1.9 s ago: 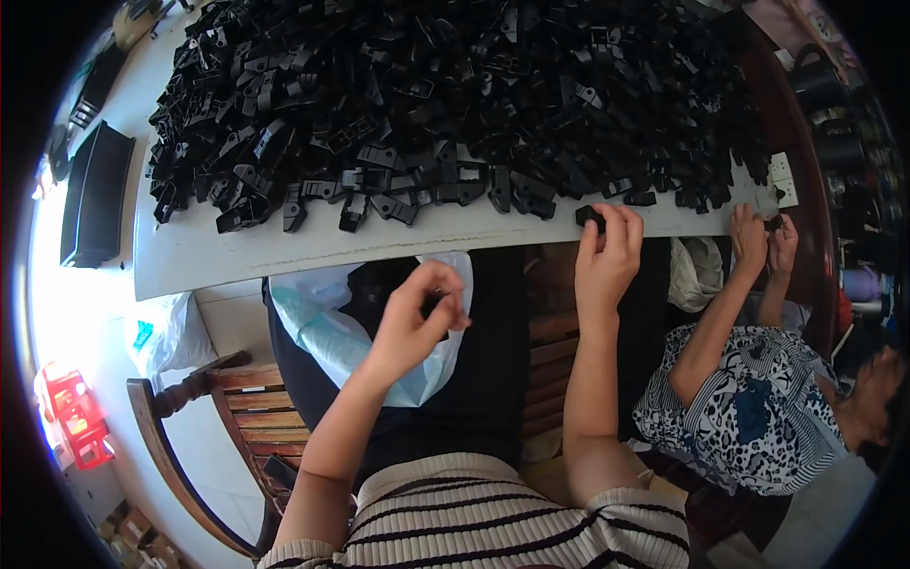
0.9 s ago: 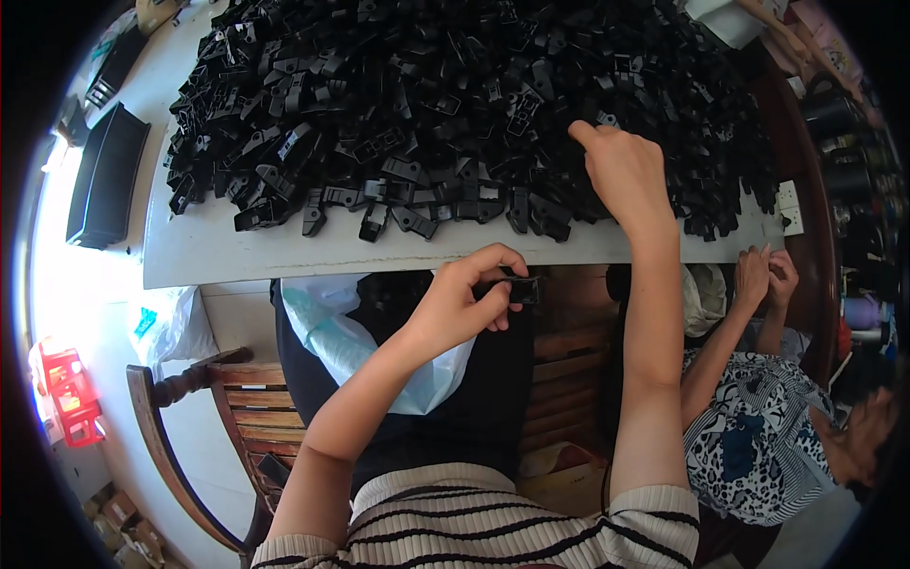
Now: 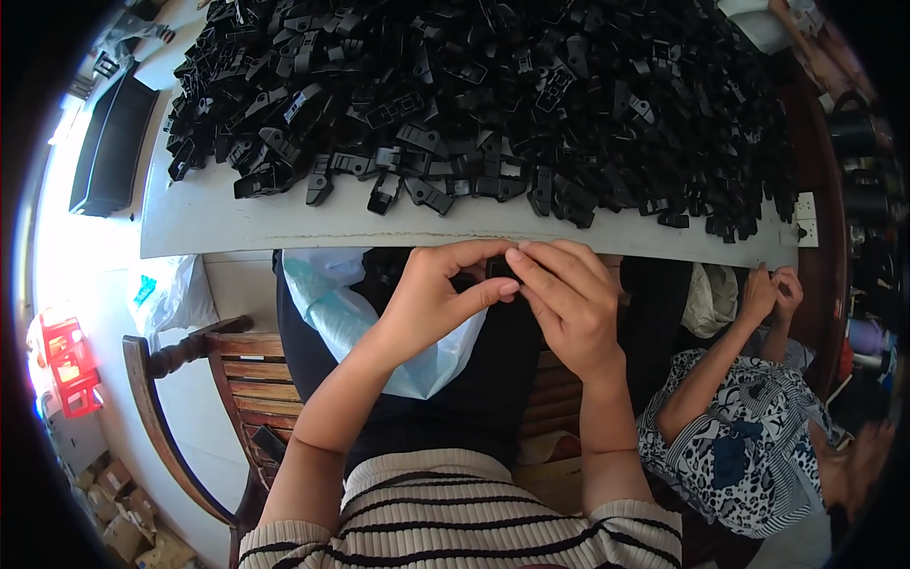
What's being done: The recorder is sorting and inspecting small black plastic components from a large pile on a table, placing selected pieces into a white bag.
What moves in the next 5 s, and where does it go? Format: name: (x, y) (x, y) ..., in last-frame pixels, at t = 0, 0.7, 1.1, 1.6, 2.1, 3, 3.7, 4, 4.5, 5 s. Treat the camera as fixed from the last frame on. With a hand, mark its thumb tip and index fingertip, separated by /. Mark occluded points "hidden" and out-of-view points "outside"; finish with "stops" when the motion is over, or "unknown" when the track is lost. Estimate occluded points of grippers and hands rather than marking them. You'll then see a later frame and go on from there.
black plastic buckle frame: (428, 196) (432, 194) (438, 219) (436, 213) (448, 233) (417, 241) (451, 271) (442, 293) (419, 287) (382, 284)
black plastic buckle lever: hidden hidden (520, 205) (475, 224) (483, 225) (490, 236) (494, 264) (472, 293) (426, 286) (390, 282)
left hand: (504, 288)/(513, 250) (422, 243)/(437, 206) (427, 242)/(433, 218) (444, 242)/(442, 215) (440, 248)/(446, 220) (434, 252)/(436, 213) (456, 285)/(458, 239) (453, 314)/(458, 259) (428, 312)/(413, 254) (386, 286)/(386, 258)
right hand: (524, 285)/(521, 248) (577, 112)/(551, 85) (512, 210)/(518, 178) (452, 232)/(464, 205) (463, 230)/(476, 205) (479, 238)/(486, 210) (478, 285)/(491, 249) (467, 309)/(458, 281) (440, 305)/(446, 265) (417, 281)/(444, 242)

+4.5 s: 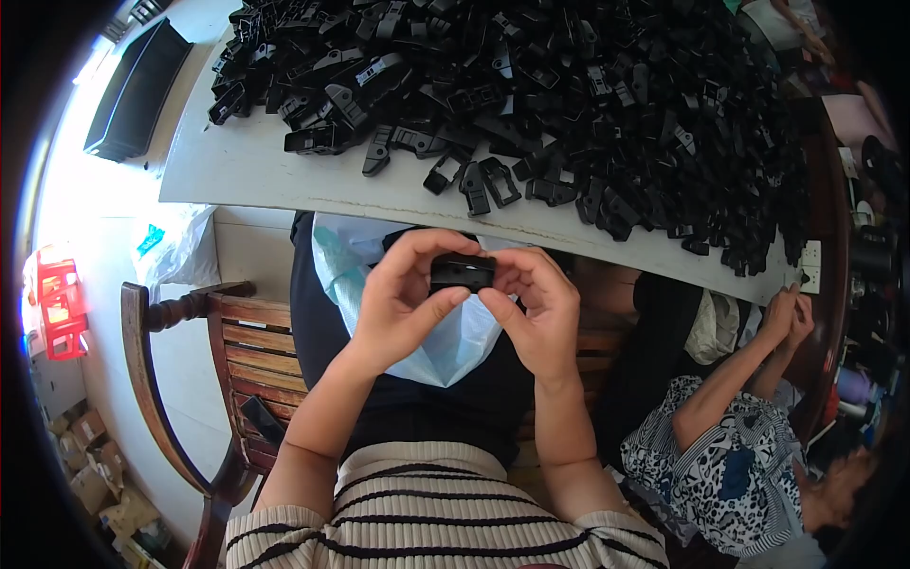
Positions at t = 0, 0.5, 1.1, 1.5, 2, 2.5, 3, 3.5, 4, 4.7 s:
black plastic buckle frame: (462, 272) (427, 262) hidden hidden hidden hidden hidden hidden hidden hidden
black plastic buckle lever: (466, 272) (431, 262) hidden hidden hidden hidden hidden hidden hidden hidden
black plastic buckle frame: (473, 189) (473, 189) (471, 253) (474, 259) (473, 260) (473, 270) (451, 287) hidden hidden hidden
black plastic buckle lever: hidden hidden hidden (610, 148) (502, 273) (491, 270) (463, 287) hidden hidden hidden
black plastic buckle frame: (444, 174) (444, 174) (444, 174) (444, 174) (444, 174) (444, 174) (444, 174) (451, 175) (456, 223) (435, 231)
left hand: (466, 298)/(460, 238) (426, 266)/(431, 238) (474, 263)/(477, 232) (477, 282)/(483, 242) (481, 280)/(486, 235) (476, 288)/(483, 241) (450, 307)/(459, 267) (454, 208)/(443, 187) (452, 245)/(450, 209) (447, 255)/(444, 217)
right hand: (475, 293)/(488, 254) (456, 266)/(488, 232) (582, 188)/(587, 171) (603, 176)/(608, 133) (512, 283)/(495, 240) (497, 287)/(507, 253) (465, 307)/(473, 277) (586, 140)/(581, 117) (579, 153)/(573, 131) (488, 185)/(479, 150)

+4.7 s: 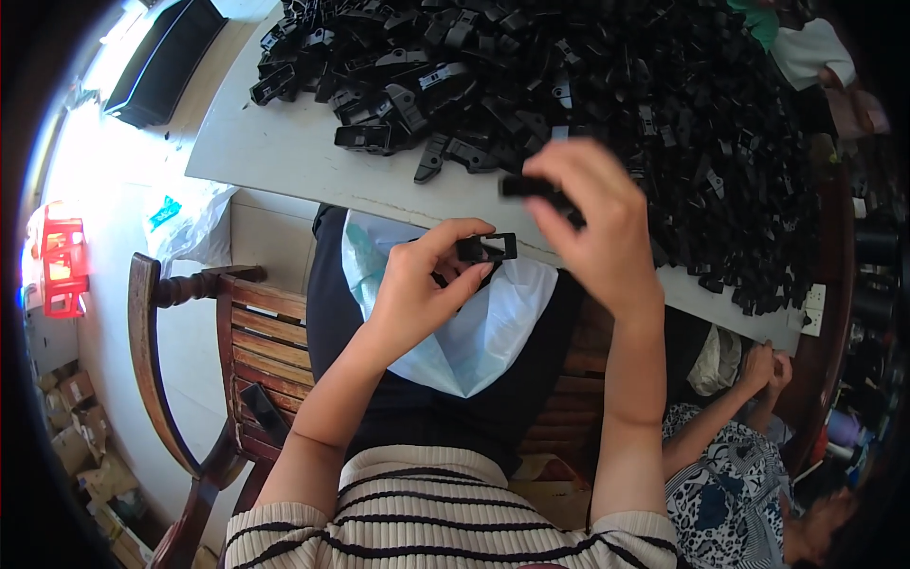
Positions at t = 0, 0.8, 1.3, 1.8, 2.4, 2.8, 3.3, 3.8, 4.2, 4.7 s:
black plastic buckle frame: (486, 248) (513, 286) hidden hidden hidden hidden hidden hidden hidden hidden
black plastic buckle lever: (532, 189) (520, 289) hidden hidden hidden hidden hidden hidden hidden hidden
black plastic buckle frame: (543, 204) (543, 204) (543, 204) (549, 259) hidden hidden hidden hidden (463, 315) (483, 290)
black plastic buckle lever: hidden hidden hidden hidden hidden hidden hidden hidden (642, 176) (528, 292)
left hand: (484, 269)/(485, 231) (509, 301)/(522, 265) (502, 229)/(515, 215) (510, 234)/(545, 207) (432, 277)/(442, 270) (427, 284)/(433, 285) (402, 305)/(402, 309) (444, 302)/(448, 298) (473, 299)/(476, 297) (489, 297)/(498, 261)
right hand: (536, 207)/(534, 173) (508, 309)/(525, 271) (623, 224)/(624, 211) (617, 187)/(600, 165) (608, 173)/(601, 157) (609, 171)/(606, 156) (603, 176)/(603, 162) (602, 176)/(593, 163) (626, 183)/(636, 156) (530, 306)/(530, 275)

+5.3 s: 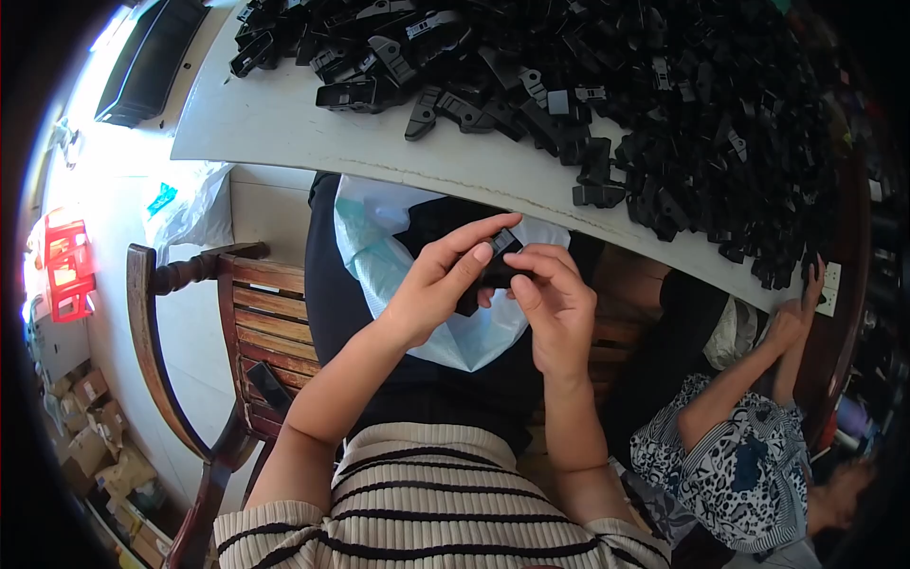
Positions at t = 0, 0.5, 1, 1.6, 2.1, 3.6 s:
black plastic buckle frame: (498, 252) (489, 279) hidden hidden hidden hidden
black plastic buckle frame: (599, 195) (599, 195) (599, 195) (576, 210) (557, 223) (543, 240)
left hand: (492, 249)/(511, 216) (500, 304)/(514, 232) (535, 245)/(558, 217) (567, 238)/(586, 220) (543, 245)/(537, 234) (525, 227)/(543, 219)
right hand: (511, 281)/(509, 260) (506, 294)/(517, 248) (665, 178)/(669, 162) (668, 129)/(661, 113) (667, 150)/(672, 128) (601, 225)/(616, 202)

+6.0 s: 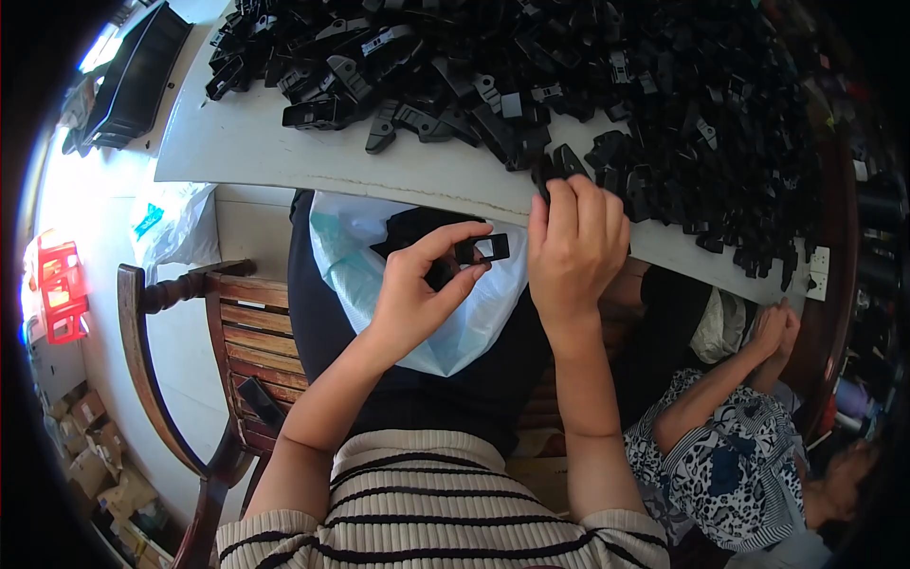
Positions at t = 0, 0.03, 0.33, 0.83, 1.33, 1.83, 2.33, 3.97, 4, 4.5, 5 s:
black plastic buckle frame: (483, 249) (483, 250) (479, 259) (482, 293) hidden hidden hidden hidden hidden hidden hidden
black plastic buckle lever: (545, 178) (545, 184) (507, 257) (498, 293) hidden hidden hidden hidden hidden hidden hidden
black plastic buckle frame: hidden hidden (619, 235) (619, 235) (575, 241) (564, 241) (577, 239) hidden hidden hidden hidden
black plastic buckle frame: hidden hidden hidden hidden (587, 186) (587, 186) (587, 186) (579, 228) (576, 231) (571, 249) (570, 254)
left hand: (480, 270)/(485, 227) (481, 270)/(485, 227) (482, 279)/(491, 232) (481, 307)/(497, 277) (562, 253)/(558, 213) (561, 255)/(562, 226) (562, 259)/(574, 221) (554, 245)/(584, 214) (553, 247)/(581, 213) (560, 267)/(577, 228) (562, 273)/(576, 235)
right hand: (543, 200)/(555, 184) (543, 204)/(555, 188) (520, 271)/(525, 260) (497, 306)/(507, 280) (578, 253)/(594, 230) (633, 182)/(635, 172) (666, 164)/(676, 137) (607, 220)/(618, 220) (639, 201)/(646, 201) (664, 166)/(653, 136) (630, 192)/(639, 167)

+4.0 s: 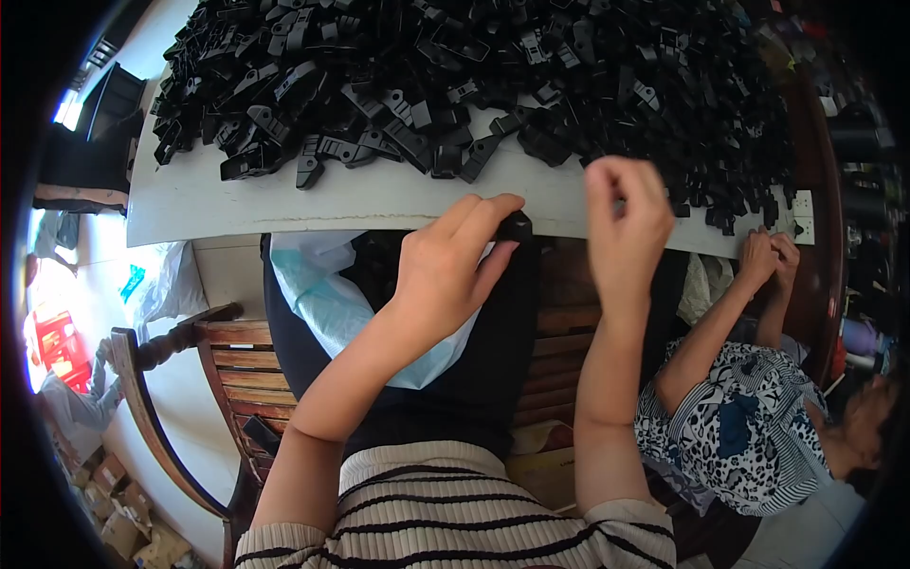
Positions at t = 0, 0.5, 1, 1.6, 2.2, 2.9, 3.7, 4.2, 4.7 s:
black plastic buckle frame: (512, 226) (508, 245) (509, 250) (494, 240) (489, 245) (480, 272) hidden hidden hidden
black plastic buckle lever: hidden hidden hidden (551, 191) (503, 262) (496, 267) hidden hidden hidden
black plastic buckle frame: hidden hidden hidden hidden hidden hidden (468, 247) (466, 258) (468, 267)
black plastic buckle lever: hidden hidden hidden hidden hidden hidden hidden (591, 177) (557, 195)
left hand: (501, 245)/(519, 206) (510, 264)/(518, 222) (513, 270)/(519, 228) (496, 265)/(497, 222) (472, 272)/(488, 230) (484, 288)/(489, 245) (471, 270)/(466, 225) (468, 280)/(467, 236) (471, 287)/(471, 245)
right hand: (581, 181)/(590, 179) (609, 139)/(591, 111) (575, 173)/(579, 146) (552, 209)/(541, 159) (507, 269)/(523, 232) (503, 279)/(512, 239) (575, 177)/(587, 172) (590, 187)/(605, 174) (558, 214)/(560, 185)

